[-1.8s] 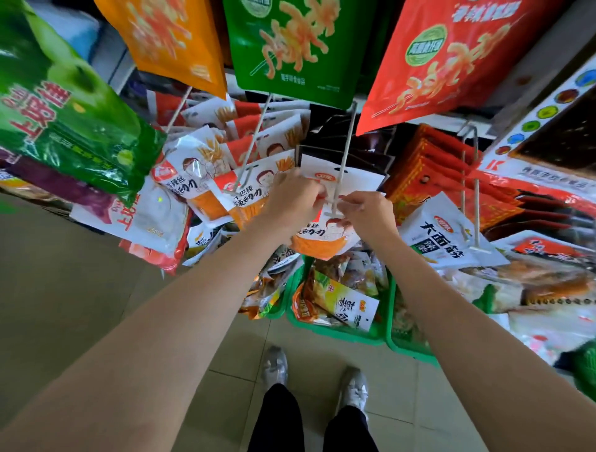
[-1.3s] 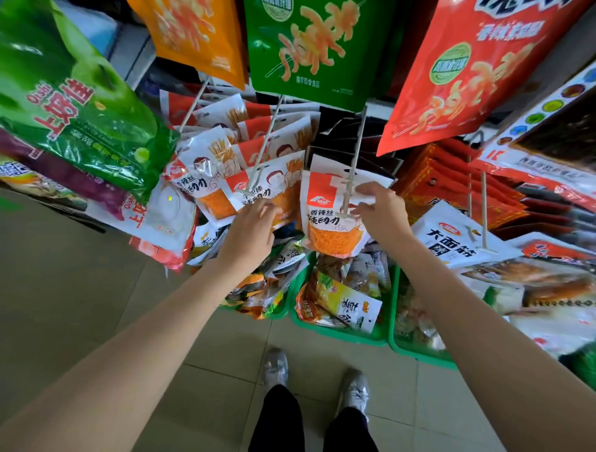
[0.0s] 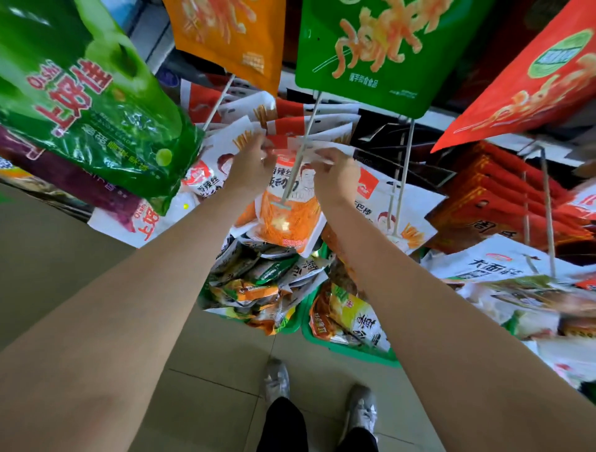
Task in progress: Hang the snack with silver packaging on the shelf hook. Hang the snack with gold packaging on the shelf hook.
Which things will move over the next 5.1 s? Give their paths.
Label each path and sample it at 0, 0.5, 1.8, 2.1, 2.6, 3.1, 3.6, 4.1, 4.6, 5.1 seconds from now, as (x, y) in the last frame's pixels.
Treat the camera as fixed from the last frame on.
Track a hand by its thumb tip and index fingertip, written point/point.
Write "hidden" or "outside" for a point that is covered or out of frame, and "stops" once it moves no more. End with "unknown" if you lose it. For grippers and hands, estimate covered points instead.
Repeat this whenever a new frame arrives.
large white and orange snack-stick pouch: (384, 212) (382, 221) (292, 233) (286, 223) (296, 229) stops
clear spicy-stick packet with red and black top: (570, 296) (570, 296) (570, 296) (570, 296) (570, 296) outside outside outside hidden hidden
clear spicy-stick packet with red and black top: hidden hidden hidden hidden hidden (552, 284) (552, 284) (552, 284) (552, 284) (573, 295)
left hand: (273, 155)/(272, 148) (293, 246)/(292, 238) (270, 200)/(282, 195) (259, 210)/(254, 176) (430, 299)/(450, 290) outside outside outside outside outside
right hand: (325, 164)/(317, 152) (418, 263)/(414, 237) (303, 191)/(297, 192) (322, 202)/(316, 172) (464, 294)/(447, 278) outside outside outside outside outside

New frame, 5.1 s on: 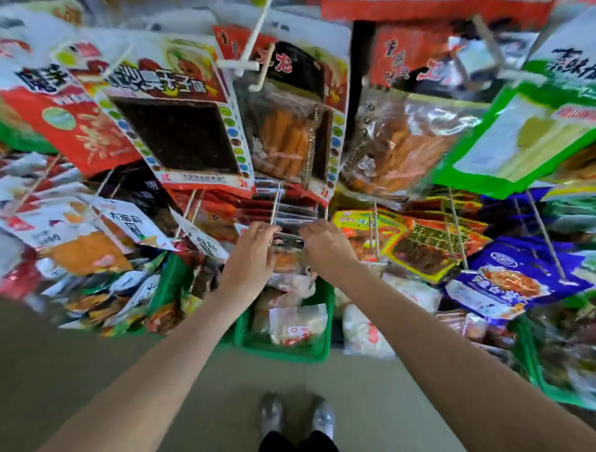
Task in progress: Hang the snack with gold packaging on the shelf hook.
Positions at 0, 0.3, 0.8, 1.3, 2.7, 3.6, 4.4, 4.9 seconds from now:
clear spicy-stick packet with red and black top: (342, 249) (342, 249) (342, 249) (342, 249) (342, 249) (319, 245) (358, 286) (432, 192)
clear spicy-stick packet with red and black top: (287, 254) (274, 255) (304, 293) (419, 198) (421, 183) (417, 151) stops
left hand: (270, 245)/(278, 221) (242, 248)/(249, 228) (280, 267)/(287, 243) (435, 109)/(432, 125) (447, 102)/(448, 90) (297, 278)/(299, 254) (365, 234)/(369, 230) (447, 80)/(447, 82)
right hand: (310, 243)/(302, 229) (294, 241)/(288, 233) (295, 256)/(297, 258) (509, 102)/(514, 100) (516, 70)/(496, 71) (333, 285)/(311, 255) (364, 221)/(372, 218) (507, 83)/(510, 75)

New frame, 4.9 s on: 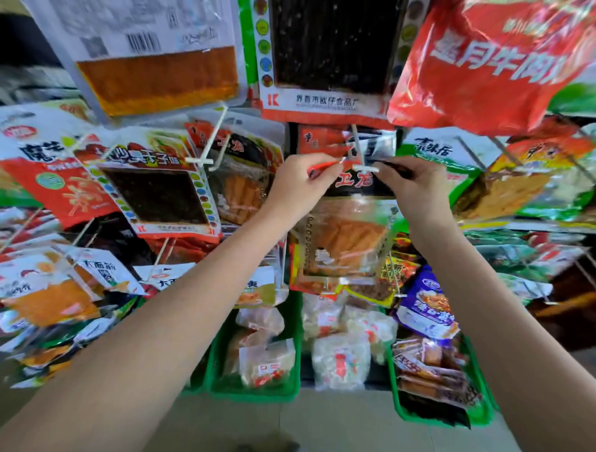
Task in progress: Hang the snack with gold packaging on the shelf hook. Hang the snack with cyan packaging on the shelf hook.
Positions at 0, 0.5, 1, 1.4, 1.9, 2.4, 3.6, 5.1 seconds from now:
clear spicy-stick packet with red and black top: (346, 233) (330, 225) stops
white and olive-gold konjac pouch: (255, 288) (255, 288) (255, 288) (198, 281) (186, 309) (97, 330) outside (234, 314)
left hand: (338, 163)/(342, 163) (283, 218)/(280, 201) (150, 284)/(155, 272) (104, 286)/(115, 279) (140, 288)/(151, 282) (138, 293)/(130, 294) outside (160, 290)/(174, 289)
right hand: (375, 165)/(370, 163) (368, 201)/(366, 184) (206, 277)/(198, 267) (208, 285)/(217, 263) (217, 286)/(218, 288) (134, 282)/(137, 282) outside (230, 301)/(228, 306)

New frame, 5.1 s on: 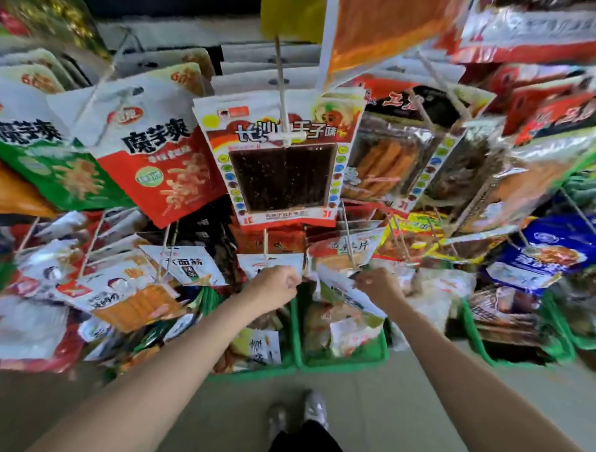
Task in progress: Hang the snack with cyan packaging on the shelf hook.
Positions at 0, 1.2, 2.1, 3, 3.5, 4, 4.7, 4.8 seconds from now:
white and olive-gold konjac pouch: (346, 294) (347, 269) stops
dark tofu sheet packet with dotted border: (282, 175) (286, 174) (528, 128) outside outside outside stops
left hand: (296, 283)/(304, 279) (241, 133)/(231, 85) outside unknown
right hand: (358, 284)/(354, 289) (345, 145)/(347, 99) unknown

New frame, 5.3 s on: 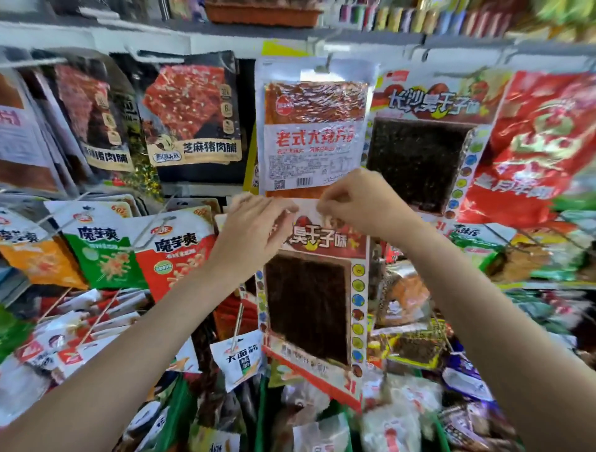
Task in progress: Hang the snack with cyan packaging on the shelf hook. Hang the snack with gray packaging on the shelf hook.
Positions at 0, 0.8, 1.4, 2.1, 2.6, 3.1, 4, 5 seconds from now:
dark tofu sheet packet with dotted border: (309, 303) (428, 176) (401, 166) (415, 162) (415, 162) (415, 162) hidden hidden
dark tofu sheet packet with dotted border: (244, 284) (244, 284) (244, 284) (247, 275) (278, 324) (416, 218) (413, 173) (397, 170)
left hand: (292, 211)/(291, 208) (460, 56)/(455, 54) (389, 103)/(413, 51) (214, 252)/(220, 228) (248, 237)/(253, 219) (420, 116)/(420, 117) (460, 57)/(460, 57) (424, 86)/(429, 44)
right hand: (319, 201)/(317, 209) (506, 56)/(493, 67) (485, 68)/(471, 66) (269, 264)/(265, 227) (274, 258)/(274, 266) (455, 103)/(465, 117) (493, 58)/(499, 72) (469, 95)/(474, 63)

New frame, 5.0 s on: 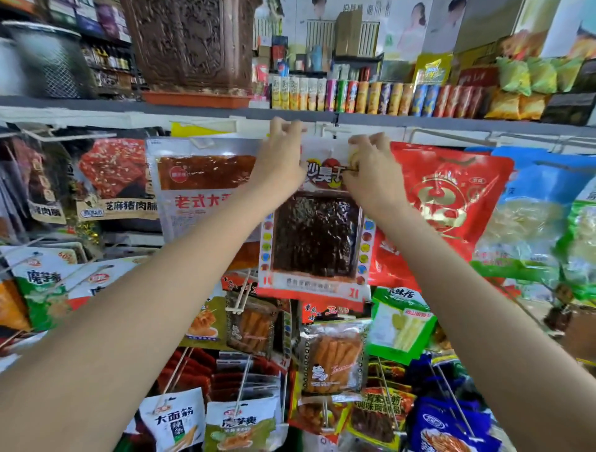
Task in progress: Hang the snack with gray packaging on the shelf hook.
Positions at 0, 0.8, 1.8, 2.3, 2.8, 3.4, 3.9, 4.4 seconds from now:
white and olive-gold konjac pouch: (240, 425) (240, 425) (225, 444) (124, 392) (158, 359) (171, 305) stops
left hand: (303, 161)/(305, 127) (214, 300)/(224, 286) (187, 417)/(201, 403) (154, 351)/(146, 357) (154, 303)/(151, 306) (138, 305)/(147, 284) (124, 406)/(139, 396) (55, 358)/(72, 341)
right hand: (348, 169)/(351, 142) (255, 297)/(240, 289) (242, 424)/(247, 428) (163, 347)/(169, 341) (171, 298)/(162, 304) (204, 298)/(200, 283) (183, 380)/(170, 383) (119, 309)/(116, 296)

